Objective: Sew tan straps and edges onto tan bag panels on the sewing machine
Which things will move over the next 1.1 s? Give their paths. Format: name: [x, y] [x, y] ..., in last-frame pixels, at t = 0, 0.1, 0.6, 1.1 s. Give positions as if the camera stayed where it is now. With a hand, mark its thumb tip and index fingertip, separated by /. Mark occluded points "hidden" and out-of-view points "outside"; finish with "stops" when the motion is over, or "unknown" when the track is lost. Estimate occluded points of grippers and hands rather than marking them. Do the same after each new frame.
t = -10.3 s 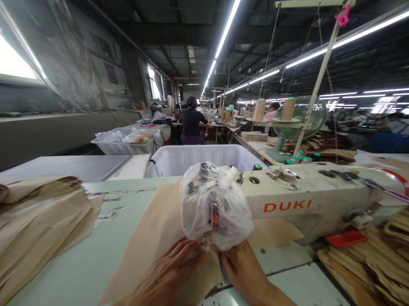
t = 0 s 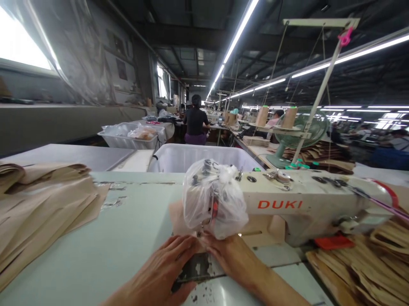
right hand: [212, 251]/[200, 243] [209, 241]/[198, 241] unknown

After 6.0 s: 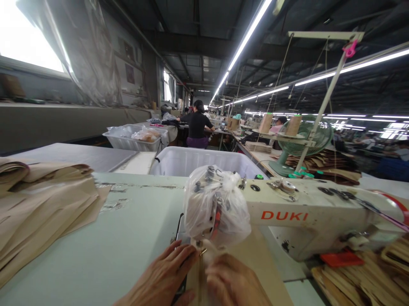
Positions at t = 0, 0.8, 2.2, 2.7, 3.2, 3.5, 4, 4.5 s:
tan bag panel with zipper: [236, 263] [234, 276] [233, 299] [235, 294] [236, 269] [233, 261] [231, 254] [229, 254]
left hand: [188, 286]/[200, 258] [191, 305]/[203, 291] outside/[209, 300] outside/[208, 300] unknown
right hand: [207, 280]/[201, 284] [203, 258]/[199, 257] unknown

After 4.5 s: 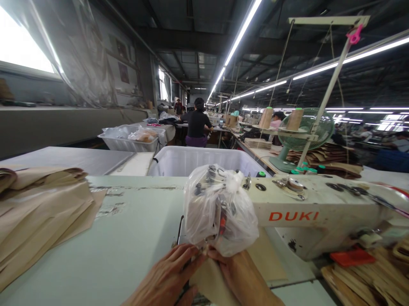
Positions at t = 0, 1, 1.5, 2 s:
tan bag panel with zipper: [235, 258] [233, 268] [246, 303] [249, 286]
left hand: [194, 287]/[213, 257] [194, 286]/[211, 257] [187, 294]/[202, 263] [184, 291]/[203, 259]
right hand: [206, 262]/[205, 246] [215, 229]/[206, 215] [217, 268]/[209, 247] [209, 271]/[203, 249]

